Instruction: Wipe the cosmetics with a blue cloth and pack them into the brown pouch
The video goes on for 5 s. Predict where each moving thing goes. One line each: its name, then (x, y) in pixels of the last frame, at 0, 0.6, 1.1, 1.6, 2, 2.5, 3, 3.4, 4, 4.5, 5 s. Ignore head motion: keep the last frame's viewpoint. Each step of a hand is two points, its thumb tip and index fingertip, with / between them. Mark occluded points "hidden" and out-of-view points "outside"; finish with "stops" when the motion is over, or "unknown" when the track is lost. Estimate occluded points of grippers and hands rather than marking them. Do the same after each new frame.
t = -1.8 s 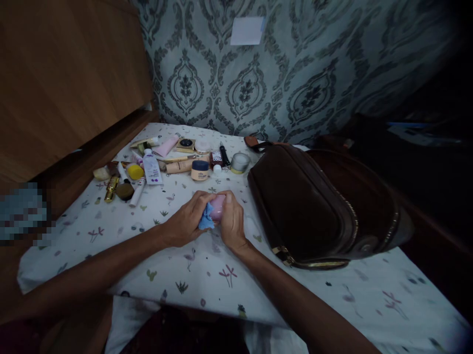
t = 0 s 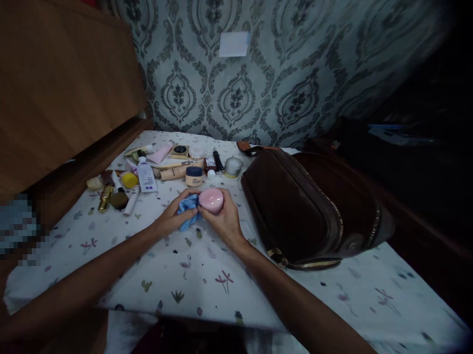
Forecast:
blue cloth: (188, 210) (192, 212) (187, 211) (287, 200) (304, 204) (303, 217) (304, 218) (306, 222) stops
round pink jar: (211, 201) (203, 209) (201, 211) (468, 192) outside (330, 198) (306, 210) (302, 211) (328, 218) stops
left hand: (200, 209)/(201, 195) (205, 216)/(204, 203) (202, 184)/(200, 191) (308, 191)/(307, 184) (300, 211)/(337, 207) (303, 217)/(332, 210) (300, 219)/(338, 210) (301, 221)/(342, 211) (298, 223)/(339, 209) (300, 222)/(340, 208) (295, 222)/(337, 206)
right hand: (200, 206)/(210, 193) (192, 224)/(202, 187) (189, 228)/(197, 186) (343, 199)/(367, 153) (439, 186)/(408, 168) (305, 204)/(312, 195) (283, 199)/(292, 196) (299, 221)/(296, 210) (322, 199)/(315, 192) (359, 239)/(391, 276) (354, 290)/(342, 267)

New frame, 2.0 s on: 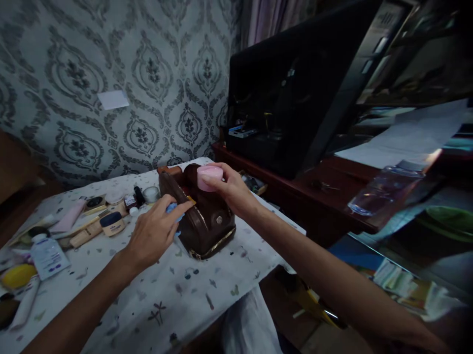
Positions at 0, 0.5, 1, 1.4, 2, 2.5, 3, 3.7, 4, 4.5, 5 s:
blue cloth: (172, 211) (172, 221) (172, 222) (173, 224) (172, 224) (176, 225) (180, 223) (137, 253) (126, 247) (94, 250) (59, 248)
round pink jar: (210, 177) (195, 196) (196, 208) (196, 210) (200, 209) (200, 209) (200, 209) hidden hidden hidden hidden
left hand: (172, 217)/(192, 202) (172, 222)/(187, 207) (173, 223)/(188, 206) (174, 224)/(188, 206) (173, 226)/(188, 205) (175, 225)/(190, 204) (176, 225)/(190, 202) (134, 258)/(139, 248) (120, 253)/(127, 244) (91, 254)/(98, 244) (62, 261)/(72, 246)
right hand: (202, 177)/(204, 168) (191, 205)/(195, 197) (185, 207)/(190, 201) (200, 218)/(200, 209) (197, 197)/(198, 192) (205, 217)/(225, 230) (222, 250)/(213, 239) (195, 250)/(190, 250) (145, 269)/(139, 279) (115, 300)/(102, 291) (115, 304)/(103, 299)

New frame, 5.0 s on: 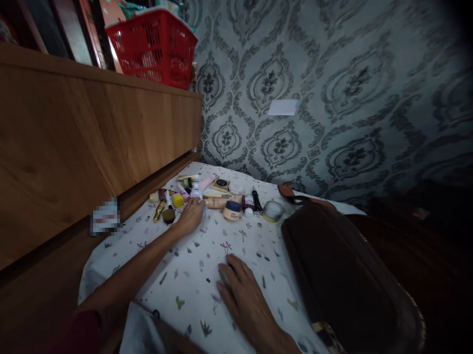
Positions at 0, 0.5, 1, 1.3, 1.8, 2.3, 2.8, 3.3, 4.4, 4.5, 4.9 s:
blue cloth: (200, 202) (184, 197) (206, 211) (208, 217) (210, 230) (221, 243) (216, 246) (221, 238) (228, 242) stops
small jar with yellow lid: (178, 201) (189, 208) (202, 217) (211, 222) (219, 236) (227, 246) (227, 248) (230, 243) (237, 245) (237, 245) (241, 244)
left hand: (198, 211)/(205, 206) (184, 198)/(182, 193) (205, 214)/(210, 206) (211, 215)/(216, 207) (223, 221)/(219, 228) (232, 233)/(235, 234) (232, 227)/(233, 240) (236, 242)/(232, 239) (237, 260)/(240, 230) (236, 259)/(240, 231) (236, 253)/(240, 232)
right hand: (224, 283)/(218, 269) (223, 283)/(217, 270) (224, 262)/(217, 260) (224, 263)/(218, 261) (223, 258)/(222, 238) (222, 252)/(224, 239) (229, 250)/(226, 246) (239, 243)/(234, 245) (239, 242)/(235, 240) (240, 243)/(237, 241) (243, 240)/(242, 244)

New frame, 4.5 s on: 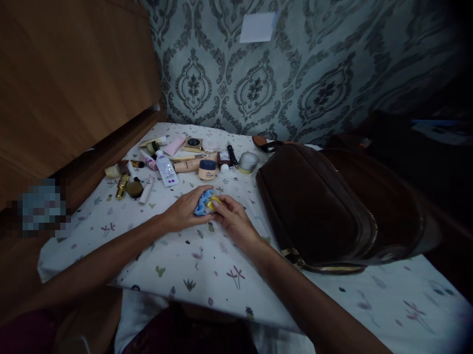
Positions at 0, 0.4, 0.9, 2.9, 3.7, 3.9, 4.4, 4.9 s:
blue cloth: (203, 204) (201, 203) (215, 215) (210, 206) (209, 213) (211, 213) (211, 214) (258, 221)
small jar with yellow lid: (213, 203) (216, 201) (225, 210) (224, 206) (225, 204) (222, 213) (224, 210) (288, 212)
left hand: (213, 216)/(215, 188) (212, 211)/(215, 190) (228, 226)/(223, 199) (224, 210)/(219, 191) (220, 202)/(216, 202) (221, 206)/(217, 203) (224, 188)/(216, 197) (279, 198)/(275, 202)
right hand: (213, 200)/(212, 199) (217, 196)/(217, 201) (231, 189)/(219, 209) (232, 189)/(225, 205) (222, 199)/(218, 202) (224, 196)/(220, 203) (226, 200)/(225, 201) (282, 219)/(285, 200)

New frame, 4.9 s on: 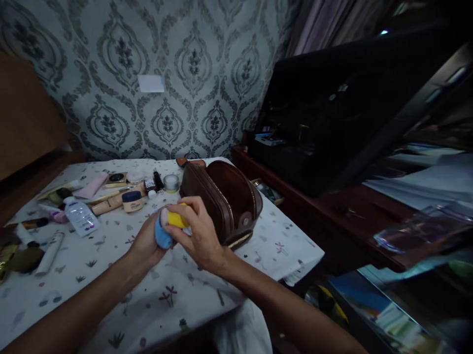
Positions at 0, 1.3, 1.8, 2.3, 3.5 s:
blue cloth: (162, 233) (201, 221) (201, 221) (200, 219) (202, 217)
small jar with yellow lid: (174, 218) hidden hidden (236, 214) hidden
left hand: (173, 209)/(173, 213) (207, 211)/(216, 198) stops
right hand: (165, 225)/(164, 211) (227, 218)/(225, 213) unknown

